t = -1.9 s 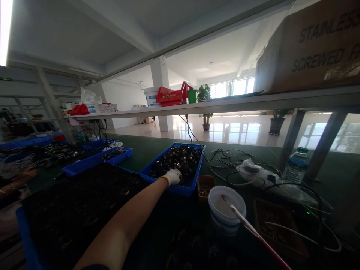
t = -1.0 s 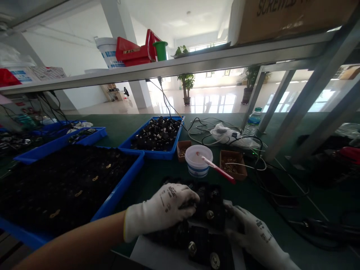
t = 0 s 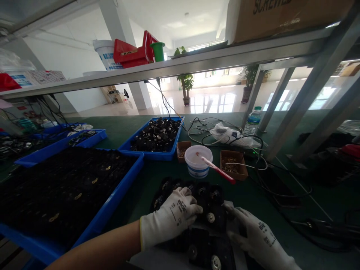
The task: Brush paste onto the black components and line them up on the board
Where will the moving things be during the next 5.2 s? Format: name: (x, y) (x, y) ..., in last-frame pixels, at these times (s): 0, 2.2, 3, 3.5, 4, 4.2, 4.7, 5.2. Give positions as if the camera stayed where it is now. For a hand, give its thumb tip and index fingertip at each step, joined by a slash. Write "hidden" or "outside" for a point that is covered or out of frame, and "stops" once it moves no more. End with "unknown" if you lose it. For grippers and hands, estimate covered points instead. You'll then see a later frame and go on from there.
black plastic housing: (215, 195) (215, 195) (215, 195) (215, 195) (227, 193) (227, 194) (228, 194) (230, 193)
left hand: (199, 218)/(201, 214) (168, 137)/(166, 136) (149, 187)/(156, 180) (161, 178)/(166, 176) (213, 195)/(219, 192) (214, 194)/(221, 192) (214, 198)/(221, 196) (216, 201)/(222, 203)

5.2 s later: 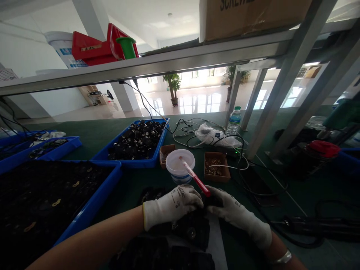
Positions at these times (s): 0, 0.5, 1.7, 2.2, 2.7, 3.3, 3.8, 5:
left hand: (198, 210)/(204, 212) (199, 212)/(205, 212) (198, 205)/(203, 205) (200, 203)/(205, 206) (198, 201)/(202, 206) (199, 202)/(204, 207) (199, 208)/(203, 208) (198, 205)/(201, 202)

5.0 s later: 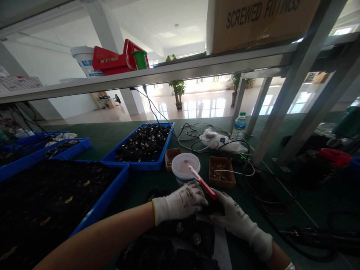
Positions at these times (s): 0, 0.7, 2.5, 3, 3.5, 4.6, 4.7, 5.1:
black plastic housing: (214, 205) (215, 206) hidden hidden (200, 199) stops
left hand: (203, 209)/(207, 207) (204, 208)/(208, 207) (155, 142)/(153, 140) (151, 160)/(154, 157) outside/(194, 265) (187, 204)/(189, 195) stops

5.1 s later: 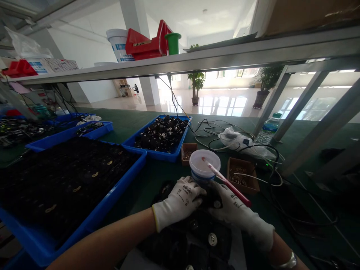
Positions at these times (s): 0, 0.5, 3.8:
left hand: (203, 201)/(206, 195) (204, 204)/(208, 199) (170, 233)/(179, 220)
right hand: (206, 208)/(203, 184) (208, 208)/(204, 189) (190, 223)/(189, 228)

